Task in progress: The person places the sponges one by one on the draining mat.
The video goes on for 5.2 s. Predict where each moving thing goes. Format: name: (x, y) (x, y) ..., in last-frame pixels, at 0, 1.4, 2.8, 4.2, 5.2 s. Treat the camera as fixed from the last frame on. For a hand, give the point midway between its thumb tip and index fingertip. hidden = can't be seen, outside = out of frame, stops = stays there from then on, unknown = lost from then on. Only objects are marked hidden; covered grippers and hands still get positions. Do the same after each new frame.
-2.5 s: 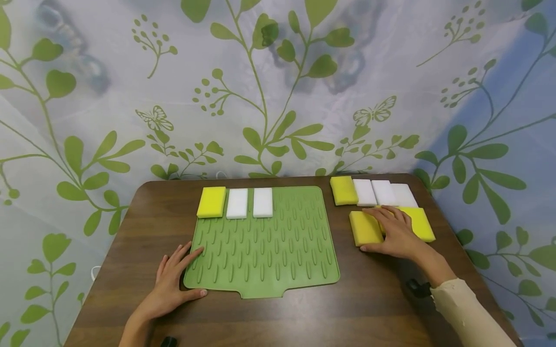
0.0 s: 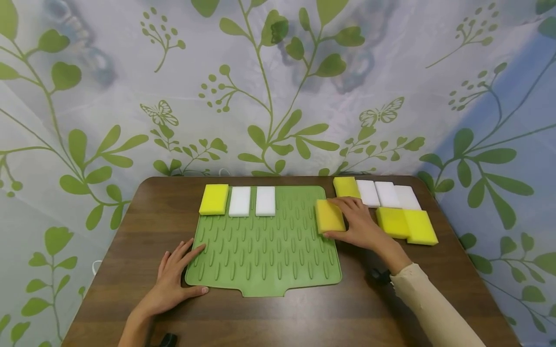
dark yellow sponge: (330, 217) (304, 206) (292, 201) stops
right hand: (331, 219) (304, 207) (291, 202) (299, 202) (327, 200)

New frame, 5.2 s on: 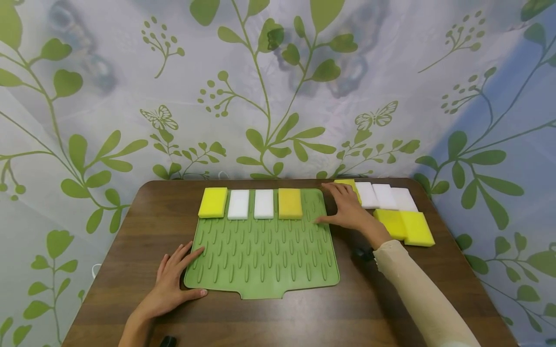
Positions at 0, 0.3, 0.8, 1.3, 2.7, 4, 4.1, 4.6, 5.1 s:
yellow sponge: (347, 190) (347, 190) (346, 194) (347, 193) (343, 195) (324, 201) (322, 201) (316, 203) (315, 203)
right hand: (324, 202) (337, 197) (350, 194) (351, 194) (347, 195) (329, 201) (327, 201) (320, 203) (318, 204)

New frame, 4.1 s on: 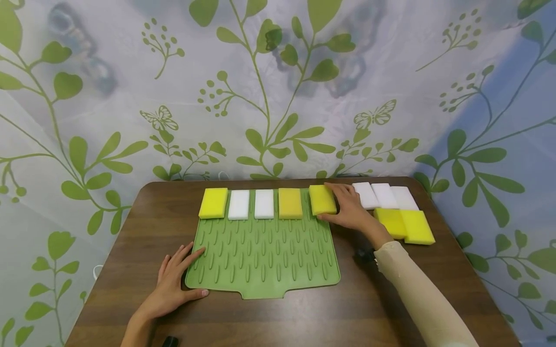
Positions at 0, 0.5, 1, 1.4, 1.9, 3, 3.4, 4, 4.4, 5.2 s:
white sponge: (366, 196) (366, 196) (366, 196) (366, 196) (366, 196) (366, 196) (364, 196) (357, 200) (356, 201) (353, 198)
right hand: (327, 200) (320, 202) (318, 203) (318, 204) (325, 205) (364, 194) (365, 198) (362, 199) (363, 201) (358, 199)

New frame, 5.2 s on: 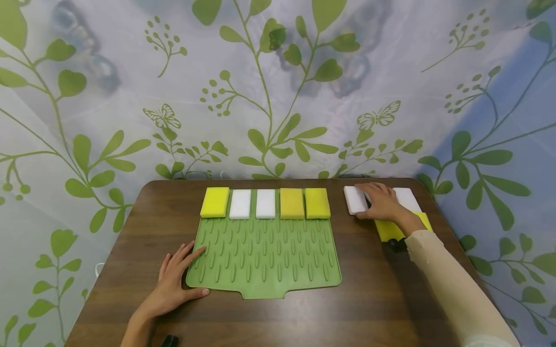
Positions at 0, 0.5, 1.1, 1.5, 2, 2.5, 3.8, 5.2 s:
white sponge: (355, 200) (349, 200) (339, 203) (324, 208) (303, 214) (279, 218) (211, 237) (207, 237)
right hand: (360, 200) (354, 200) (344, 204) (329, 210) (308, 215) (283, 219) (213, 237) (213, 238)

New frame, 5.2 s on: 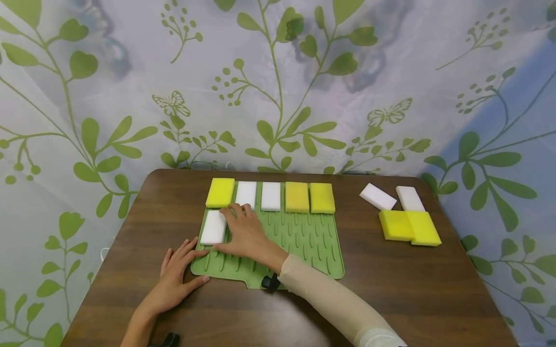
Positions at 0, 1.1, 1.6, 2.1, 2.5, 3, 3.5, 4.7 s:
white sponge: (378, 198) (378, 198) (378, 198) (377, 197) (372, 200) (361, 202) stops
right hand: (219, 229) (303, 198) (356, 189) (377, 195) (377, 197) (364, 203) stops

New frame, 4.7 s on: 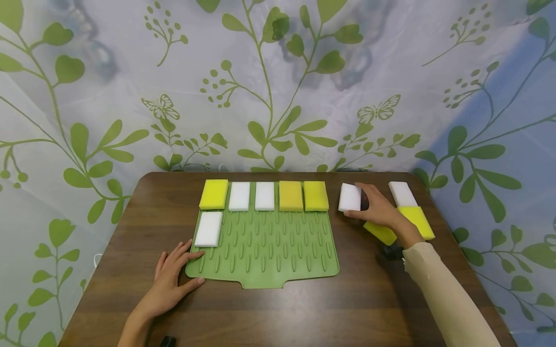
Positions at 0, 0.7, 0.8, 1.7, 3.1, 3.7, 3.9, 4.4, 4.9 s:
white sponge: (350, 198) (338, 200) (336, 200) (305, 208) (267, 221) (248, 226) (242, 229) (237, 230) (234, 230)
right hand: (356, 198) (344, 201) (342, 201) (310, 209) (270, 221) (251, 227) (244, 231) (240, 233) (238, 233)

